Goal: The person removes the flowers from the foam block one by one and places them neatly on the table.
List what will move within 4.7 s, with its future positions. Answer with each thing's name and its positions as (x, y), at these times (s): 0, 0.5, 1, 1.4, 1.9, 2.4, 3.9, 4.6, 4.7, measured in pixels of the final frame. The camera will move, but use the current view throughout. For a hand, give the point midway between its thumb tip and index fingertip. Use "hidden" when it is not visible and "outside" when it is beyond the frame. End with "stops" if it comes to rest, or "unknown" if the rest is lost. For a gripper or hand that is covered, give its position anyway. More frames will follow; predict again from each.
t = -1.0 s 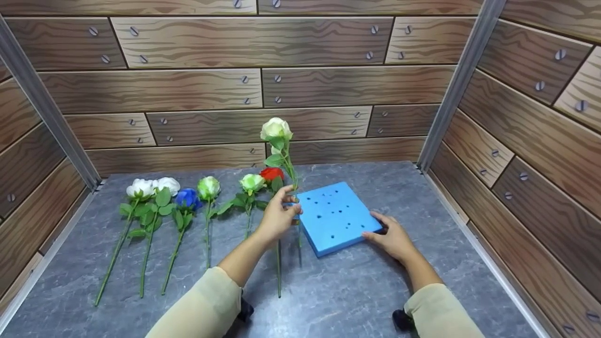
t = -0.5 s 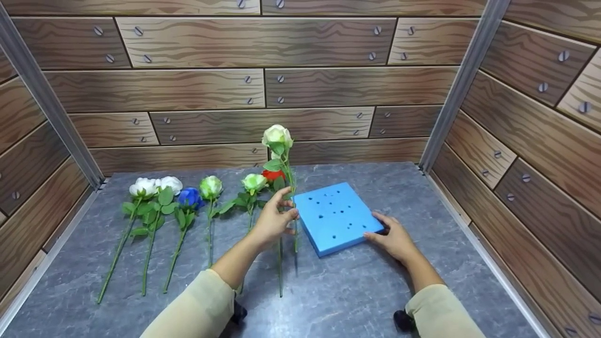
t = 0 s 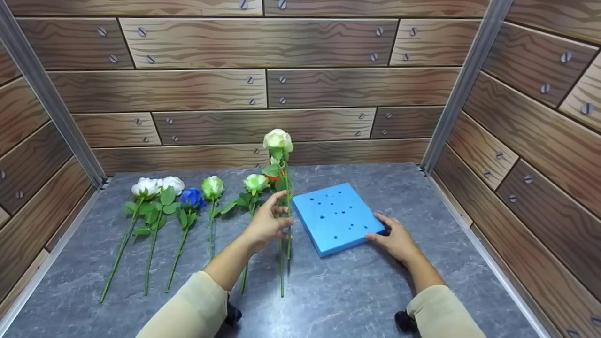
cream-white rose with leafy green stem: (285, 177) (280, 178) (268, 182) (255, 183) (247, 184) (236, 186) (192, 187) (172, 196) (169, 198)
left hand: (300, 209) (295, 212) (282, 214) (271, 213) (262, 214) (250, 216) (209, 218) (186, 227) (183, 228)

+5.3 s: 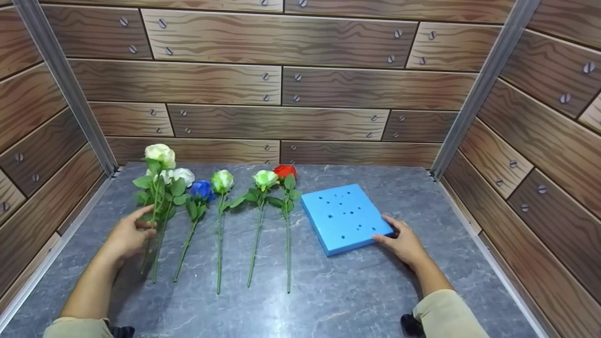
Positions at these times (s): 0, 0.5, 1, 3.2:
cream-white rose with leafy green stem: (155, 192) (135, 194) (119, 201) hidden
left hand: (168, 221) (143, 222) (128, 230) unknown

